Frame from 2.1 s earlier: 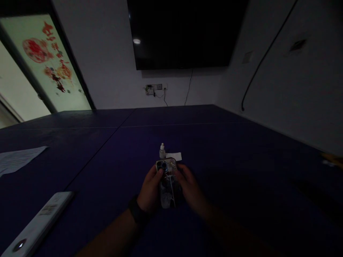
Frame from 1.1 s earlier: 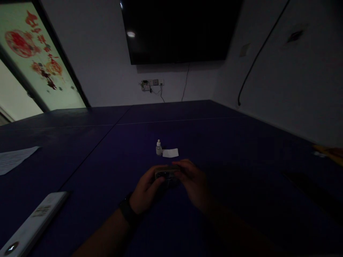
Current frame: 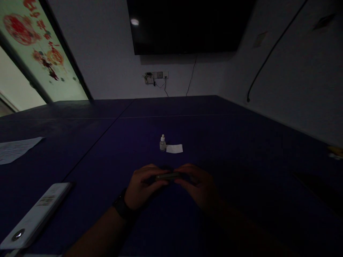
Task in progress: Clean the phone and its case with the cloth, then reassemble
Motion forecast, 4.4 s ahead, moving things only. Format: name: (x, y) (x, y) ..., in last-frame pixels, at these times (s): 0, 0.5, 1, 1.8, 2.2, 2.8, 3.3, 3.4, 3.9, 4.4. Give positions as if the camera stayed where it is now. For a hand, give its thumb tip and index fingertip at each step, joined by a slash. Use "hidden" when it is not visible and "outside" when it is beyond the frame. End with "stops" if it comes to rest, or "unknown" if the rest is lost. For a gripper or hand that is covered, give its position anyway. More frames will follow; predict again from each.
smartphone in patterned case: (169, 176) (169, 178) (170, 180) (171, 174) (173, 176) (172, 164) (171, 166) (171, 172) (172, 174) (172, 177)
left hand: (168, 183)/(170, 173) (170, 184)/(174, 175) (170, 186)/(176, 177) (168, 179)/(171, 171) (164, 179)/(170, 174) (168, 173)/(165, 167) (158, 171)/(165, 162) (164, 176)/(172, 167) (171, 184)/(170, 170) (172, 186)/(169, 176)
right hand: (174, 181)/(174, 173) (176, 181)/(176, 176) (176, 183)/(173, 177) (177, 176)/(177, 173) (181, 179)/(177, 177) (191, 161)/(192, 158) (178, 170)/(180, 155) (175, 179)/(173, 163) (174, 177)/(173, 170) (176, 179)/(172, 171)

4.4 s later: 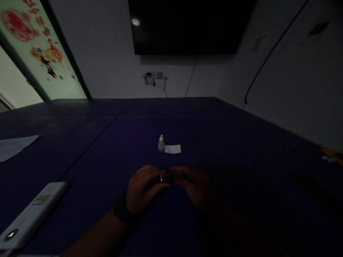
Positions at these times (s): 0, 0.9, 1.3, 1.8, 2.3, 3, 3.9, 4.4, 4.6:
smartphone in patterned case: (170, 177) (171, 182) (172, 186) (173, 189) (173, 188) (171, 186) (175, 181) (169, 184) (169, 182)
left hand: (170, 186)/(168, 175) (171, 190)/(174, 178) (170, 193)/(174, 181) (170, 194)/(173, 185) (167, 194)/(173, 184) (168, 193)/(172, 183) (170, 191)/(174, 182) (173, 199)/(166, 171) (170, 195)/(167, 182)
right hand: (174, 179)/(171, 171) (173, 185)/(174, 177) (175, 187)/(172, 181) (176, 193)/(174, 184) (177, 196)/(182, 196) (181, 197)/(177, 184) (186, 182)/(182, 177) (175, 185)/(174, 181) (177, 182)/(176, 175)

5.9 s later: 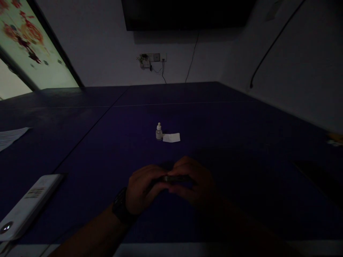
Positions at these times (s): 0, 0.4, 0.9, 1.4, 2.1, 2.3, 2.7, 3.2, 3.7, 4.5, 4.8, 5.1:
smartphone in patterned case: (169, 179) (169, 171) (167, 160) (166, 164) (156, 162) (154, 166) (162, 170) (167, 169) stops
left hand: (170, 186)/(170, 179) (162, 176)/(162, 171) (161, 170)/(164, 166) (161, 169)/(164, 165) (144, 145)/(163, 150) (150, 148)/(162, 157) (164, 157)/(164, 147) (162, 161)/(163, 148) (155, 163)/(164, 163) (139, 149)/(139, 142) (142, 149)/(137, 140) (143, 149)/(138, 139)
right hand: (168, 190)/(169, 177) (174, 177)/(176, 169) (174, 169)/(172, 166) (174, 169)/(172, 167) (162, 186)/(160, 185) (166, 181)/(164, 172) (166, 163)/(164, 156) (169, 162)/(166, 158) (169, 162)/(168, 164) (185, 149)/(190, 140) stops

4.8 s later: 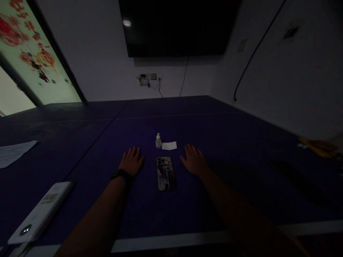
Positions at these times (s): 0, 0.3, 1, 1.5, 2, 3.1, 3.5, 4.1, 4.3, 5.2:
left hand: (143, 157)/(139, 149) (144, 157)/(139, 148) (145, 157)/(140, 148) (141, 174)/(140, 161) (135, 195)/(135, 178) (135, 191)/(134, 174) (136, 191)/(134, 174) (136, 192)/(134, 175) stops
right hand: (181, 156)/(185, 147) (179, 156)/(184, 146) (174, 172)/(181, 152) (182, 195)/(183, 170) (189, 185)/(192, 169) (188, 180)/(192, 166) (188, 179)/(192, 166) (189, 179)/(192, 166) (189, 179)/(192, 166) (193, 183)/(192, 171)

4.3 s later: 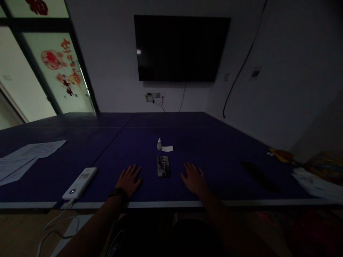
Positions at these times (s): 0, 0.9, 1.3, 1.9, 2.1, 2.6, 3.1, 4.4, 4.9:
smartphone in patterned case: (163, 166) (163, 166) (163, 166) (163, 166) (163, 166) (163, 166) (163, 166) (166, 159) (161, 151)
left hand: (141, 178)/(141, 168) (141, 180)/(141, 170) (142, 173)/(142, 166) (149, 158)/(148, 153) (149, 158)/(148, 153) (149, 157)/(148, 152) (150, 157)/(148, 152) (175, 165)/(168, 162) (155, 141)/(169, 147)
right hand: (181, 173)/(185, 165) (184, 176)/(184, 168) (182, 174)/(183, 165) (181, 155)/(179, 156) (178, 157)/(177, 156) (176, 159)/(175, 154) (173, 158)/(175, 152) (175, 153)/(176, 151) (174, 152)/(175, 151)

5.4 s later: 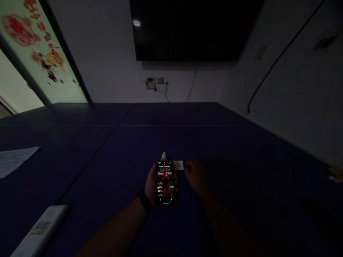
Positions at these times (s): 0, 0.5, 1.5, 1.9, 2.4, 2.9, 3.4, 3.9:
smartphone in patterned case: (166, 183) (165, 181) (166, 180) (167, 180) (170, 179) (170, 184) (171, 187) (171, 190)
left hand: (156, 164)/(175, 167) (156, 163)/(175, 168) (157, 163)/(173, 170) (157, 162)/(174, 169) (161, 168)/(169, 165) (163, 174)/(168, 176) (162, 181)/(169, 182) (161, 187)/(169, 187)
right hand: (187, 168)/(185, 167) (181, 169)/(178, 168) (174, 174)/(170, 167) (175, 171)/(171, 168) (178, 168)/(173, 167) unknown

